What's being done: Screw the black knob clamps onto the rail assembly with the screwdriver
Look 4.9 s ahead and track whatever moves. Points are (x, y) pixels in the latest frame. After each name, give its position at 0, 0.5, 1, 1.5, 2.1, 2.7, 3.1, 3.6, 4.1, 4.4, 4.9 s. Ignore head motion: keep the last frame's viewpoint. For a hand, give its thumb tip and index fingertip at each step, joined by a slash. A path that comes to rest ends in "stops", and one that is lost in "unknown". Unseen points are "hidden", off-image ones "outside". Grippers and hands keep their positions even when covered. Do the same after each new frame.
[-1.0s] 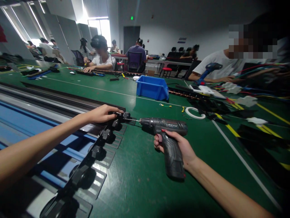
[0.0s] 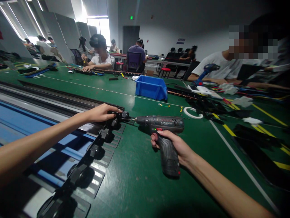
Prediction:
black cordless screwdriver: (164, 134) (163, 134) (165, 136) (169, 132) (159, 128) stops
left hand: (115, 117)/(122, 114) (115, 116)/(124, 111) (116, 115)/(123, 109) (113, 106)/(107, 112) (112, 107)/(107, 113) (110, 105)/(106, 111) (110, 104)/(105, 111) stops
right hand: (158, 131)/(155, 136) (157, 130)/(155, 135) (161, 133)/(156, 136) (170, 123)/(161, 125) (161, 129)/(167, 147) (124, 117)/(124, 112) (122, 119)/(122, 109) (118, 122)/(118, 110) (118, 121)/(117, 109) (34, 208)/(32, 184) outside

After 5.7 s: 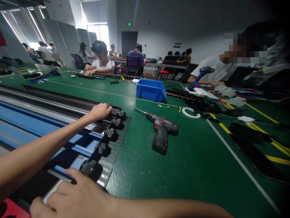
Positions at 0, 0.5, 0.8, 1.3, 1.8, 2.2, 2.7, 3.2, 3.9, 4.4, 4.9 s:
black knob clamp: hidden hidden hidden (105, 149) (129, 127) (134, 128) (135, 129) (153, 111) (177, 111) (178, 111) (190, 88)
right hand: (45, 215)/(45, 207) (45, 212)/(47, 205) outside/(48, 205) (101, 139)/(103, 138) (127, 129)/(130, 129) (130, 132)/(133, 128) (134, 131)/(136, 127) (148, 106)/(149, 101) (172, 112)/(178, 111) (173, 112)/(178, 112) (192, 82)/(189, 82)

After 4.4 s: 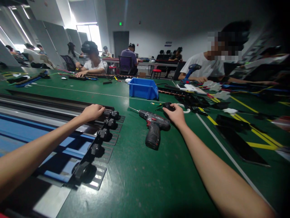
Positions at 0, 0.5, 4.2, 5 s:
black knob clamp: (169, 107) (175, 85) (138, 126) (138, 126)
long black rail: (26, 193) (26, 193) (85, 93) (81, 100)
right hand: (164, 108)/(169, 108) (176, 78)/(174, 79) (122, 106)/(123, 98) (121, 110)/(121, 102)

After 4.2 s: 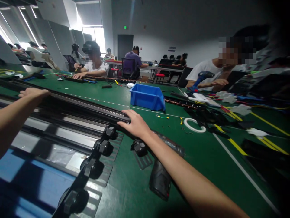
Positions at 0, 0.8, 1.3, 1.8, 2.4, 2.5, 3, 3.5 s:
long black rail: (72, 103) (72, 108) (64, 109) (61, 108) (62, 107) (62, 106) (52, 108) (52, 108)
right hand: (120, 122)/(122, 111) (119, 127)/(120, 115) (122, 126)/(123, 128) (116, 123)/(116, 126) (119, 130)/(113, 124) (120, 128)/(114, 122) unknown

